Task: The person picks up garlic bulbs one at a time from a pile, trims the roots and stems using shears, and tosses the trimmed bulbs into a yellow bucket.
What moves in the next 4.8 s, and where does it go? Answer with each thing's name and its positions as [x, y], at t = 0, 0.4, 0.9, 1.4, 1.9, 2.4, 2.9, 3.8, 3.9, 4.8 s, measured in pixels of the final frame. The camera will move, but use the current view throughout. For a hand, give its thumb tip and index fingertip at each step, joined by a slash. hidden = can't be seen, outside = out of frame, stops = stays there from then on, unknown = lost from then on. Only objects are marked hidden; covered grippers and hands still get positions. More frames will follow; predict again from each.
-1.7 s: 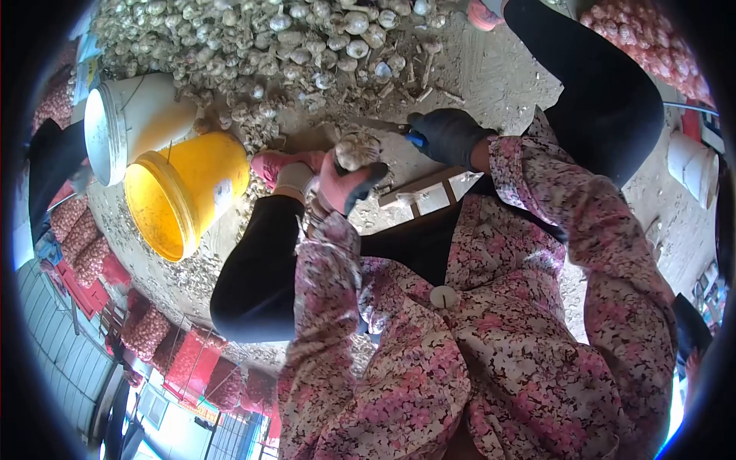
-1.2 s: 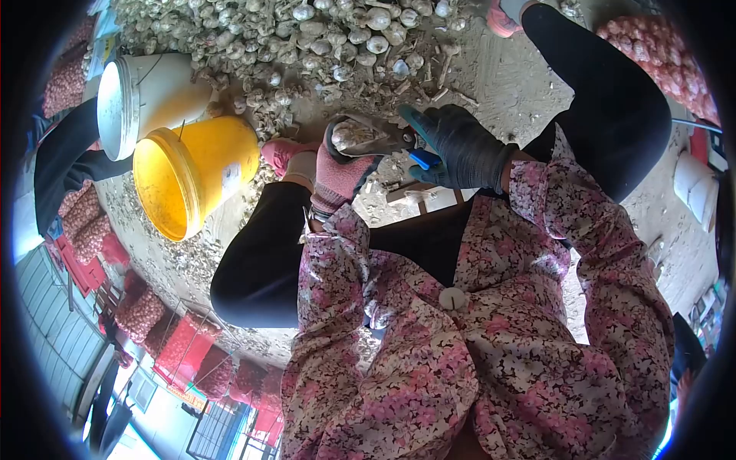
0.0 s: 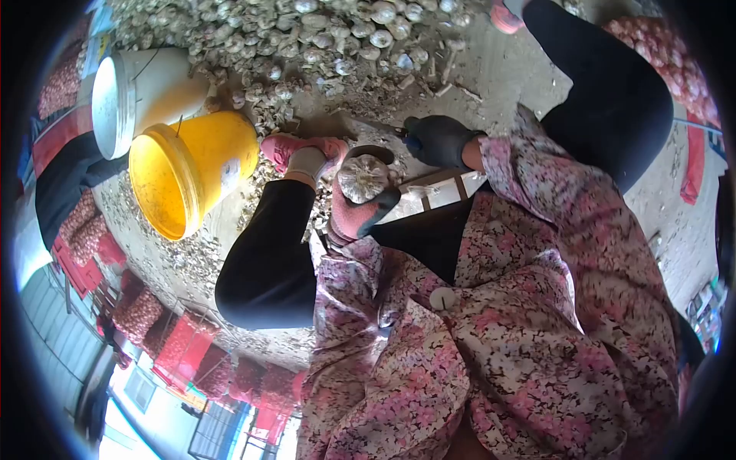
shears with blue and red handles: [393, 130] [398, 151] [416, 119] [433, 76] [427, 74] [408, 120] [397, 127] [398, 148] [398, 148] [442, 87]
large garlic bulb: [363, 178] [341, 158] [278, 170] hidden hidden hidden hidden hidden hidden hidden
garlic bulb: hidden hidden hidden hidden hidden [372, 104] [344, 127] [354, 137] [357, 138] [151, 185]
left hand: [344, 167]/[368, 158] [367, 171]/[348, 142] [268, 168]/[277, 157] [285, 106]/[294, 103] [364, 73]/[366, 74] [350, 90]/[371, 98] [365, 129]/[336, 112] [378, 142]/[350, 127] [380, 143]/[354, 129] [280, 117]/[275, 120]
right hand: [419, 151]/[422, 140] [412, 168]/[399, 111] [416, 135]/[427, 125] [438, 63]/[427, 77] [416, 86]/[425, 98] [403, 133]/[411, 118] [405, 145]/[407, 102] [410, 171]/[409, 127] [413, 172]/[414, 135] [436, 102]/[455, 98]

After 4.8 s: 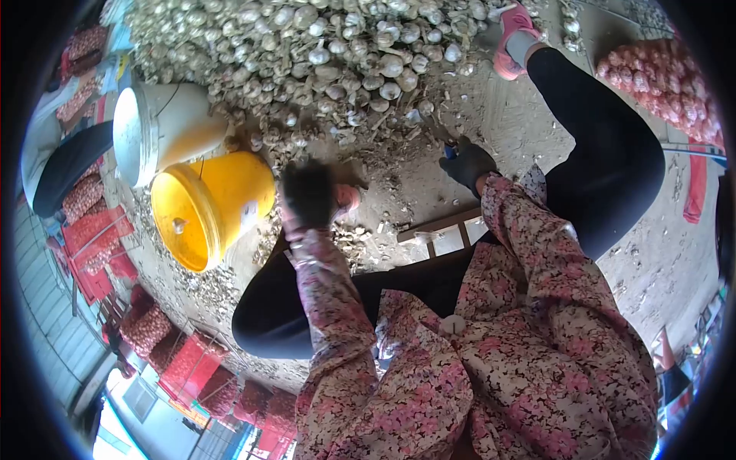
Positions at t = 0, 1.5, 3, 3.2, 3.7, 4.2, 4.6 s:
shears with blue and red handles: [445, 143] [401, 184] [407, 190] [405, 195] [428, 192] [439, 161] [423, 148]
garlic bulb: hidden [354, 162] [364, 190] [365, 188] [393, 197] [186, 225] hidden
left hand: [297, 172]/[293, 174] [355, 163]/[363, 163] [379, 196]/[360, 182] [386, 192]/[372, 180] [404, 202]/[393, 185] [294, 161]/[283, 159] [370, 121]/[346, 110]
right hand: [440, 158]/[457, 152] [398, 205]/[404, 185] [424, 212]/[416, 170] [419, 220]/[415, 180] [438, 204]/[441, 192] [426, 173]/[438, 185] [415, 169]/[430, 163]

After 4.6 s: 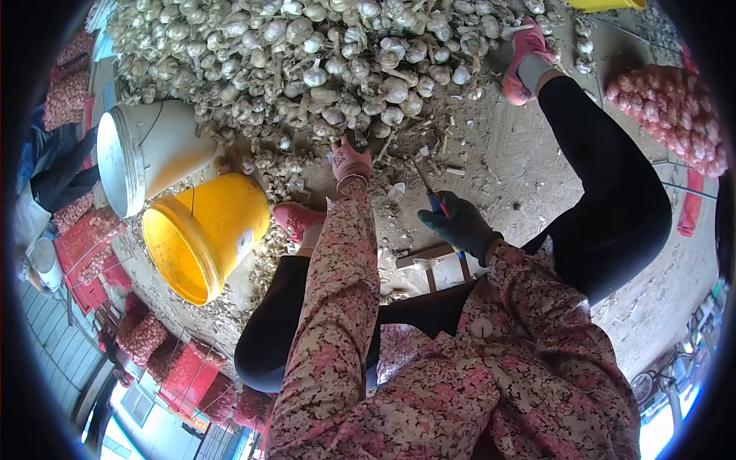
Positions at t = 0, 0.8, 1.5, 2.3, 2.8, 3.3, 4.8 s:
shears with blue and red handles: [430, 192] [407, 239] [401, 244] [432, 212] [411, 205] [404, 195] [419, 229]
garlic bulb: [358, 138] [357, 234] [360, 230] [364, 238] hidden hidden hidden
garlic bulb: hidden hidden hidden hidden hidden [314, 155] [338, 222]
left hand: [370, 148]/[344, 134] [334, 233]/[359, 232] [374, 239]/[355, 217] [373, 247]/[363, 227] [291, 177]/[280, 173] [328, 160]/[306, 153] [340, 237]/[344, 219]
right hand: [422, 217]/[436, 206] [405, 270]/[408, 243] [417, 262]/[416, 218] [441, 227]/[449, 220] [408, 225]/[419, 222] [409, 217]/[420, 181] [415, 252]/[422, 228]

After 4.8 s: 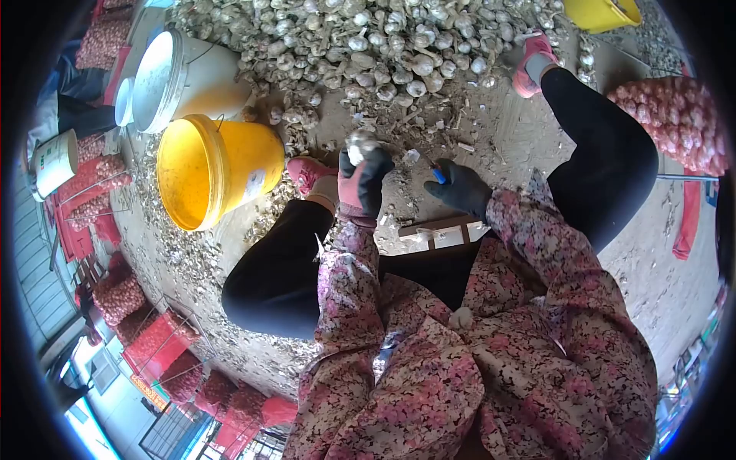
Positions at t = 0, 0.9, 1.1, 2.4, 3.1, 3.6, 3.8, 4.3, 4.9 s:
shears with blue and red handles: [434, 168] [432, 161] [424, 145] [418, 154] [434, 155] [442, 174] [449, 154] [454, 125] [420, 142]
garlic bulb: [361, 145] [304, 149] [181, 173] hidden hidden hidden hidden hidden hidden
garlic bulb: hidden hidden hidden [382, 143] [372, 143] [372, 149] [204, 175] hidden hidden
garlic bulb: hidden hidden hidden hidden hidden hidden hidden [384, 75] [384, 134]
left hand: [360, 158]/[366, 146] [325, 165]/[317, 144] [287, 120]/[283, 113] [402, 155]/[381, 134] [368, 151]/[376, 135] [345, 153]/[355, 144] [232, 175]/[246, 139] [395, 80]/[369, 75] [389, 143]/[382, 129]
right hand: [428, 186]/[435, 171] [422, 174]/[429, 183] [419, 150]/[414, 165] [429, 178]/[433, 133] [434, 172]/[442, 164] [431, 188]/[439, 190] [436, 165]/[436, 174] [441, 130]/[437, 142] [431, 162]/[438, 120]

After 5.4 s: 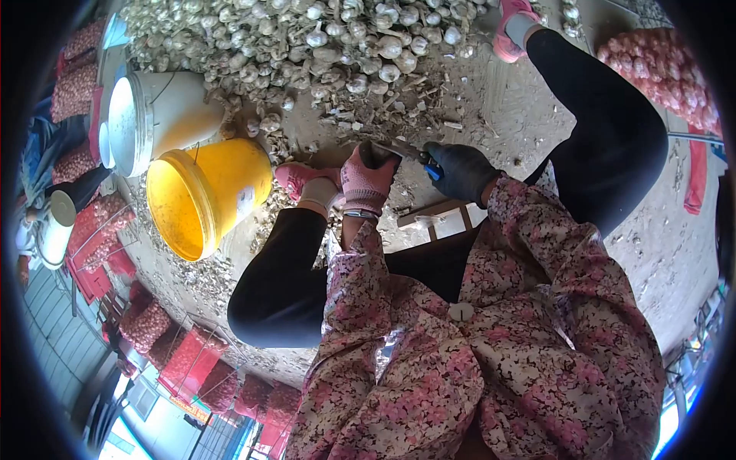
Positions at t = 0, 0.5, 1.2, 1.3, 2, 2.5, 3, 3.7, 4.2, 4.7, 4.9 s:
shears with blue and red handles: [421, 158] [426, 162] [428, 133] [412, 123] [382, 124] [415, 143] [399, 156] [408, 169] [433, 147] [438, 115] [431, 111]
garlic bulb: [378, 149] [367, 144] [352, 136] [358, 132] [365, 153] [377, 172] hidden hidden hidden hidden hidden
garlic bulb: hidden hidden hidden hidden [339, 124] [354, 145] [359, 152] [376, 166] [261, 189] hidden hidden
left hand: [395, 159]/[377, 145] [354, 147]/[358, 138] [326, 121]/[336, 119] [333, 115]/[342, 115] [333, 130]/[365, 123] [345, 147]/[368, 136] [379, 161]/[354, 140] [399, 171]/[375, 153] [264, 199]/[261, 178] [374, 96]/[368, 94] [386, 90]/[366, 88]
right hand: [431, 175]/[432, 151] [417, 181]/[425, 157] [418, 143]/[428, 141] [410, 132]/[420, 113] [392, 134]/[398, 113] [406, 170]/[412, 159] [418, 177]/[413, 128] [422, 190]/[416, 150] [438, 164]/[448, 163] [424, 123]/[426, 129] [419, 127]/[429, 125]

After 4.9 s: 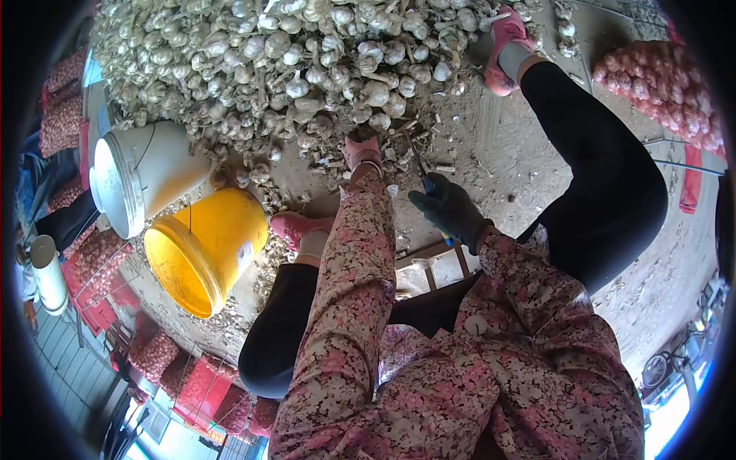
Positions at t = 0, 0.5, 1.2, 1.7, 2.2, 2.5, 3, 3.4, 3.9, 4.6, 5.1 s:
shears with blue and red handles: [423, 174] [389, 214] [417, 220] [417, 218] [409, 187] [398, 192] [405, 193] [411, 181] [387, 217] [421, 206] [418, 237]
garlic bulb: [362, 132] [354, 198] [332, 220] [344, 234] hidden hidden hidden hidden hidden hidden [348, 261]
garlic bulb: hidden hidden hidden hidden hidden hidden [356, 156] [361, 155] [355, 209] [399, 222] [329, 242]
left hand: [374, 135]/[354, 133] [371, 203]/[353, 187] [332, 230]/[341, 218] [335, 238]/[348, 225] [307, 147]/[304, 141] [326, 162]/[320, 151] [342, 178]/[334, 174] [369, 163]/[341, 150] [370, 212]/[351, 194] [403, 233]/[389, 204] [317, 244]/[330, 233]
right hand: [412, 196]/[422, 186] [406, 237]/[405, 192] [414, 247]/[422, 213] [408, 239]/[414, 240] [397, 204]/[400, 206] [386, 211]/[397, 197] [393, 210]/[399, 210] [404, 205]/[417, 190] [407, 238]/[402, 193] [431, 216]/[432, 204] [411, 263]/[418, 230]

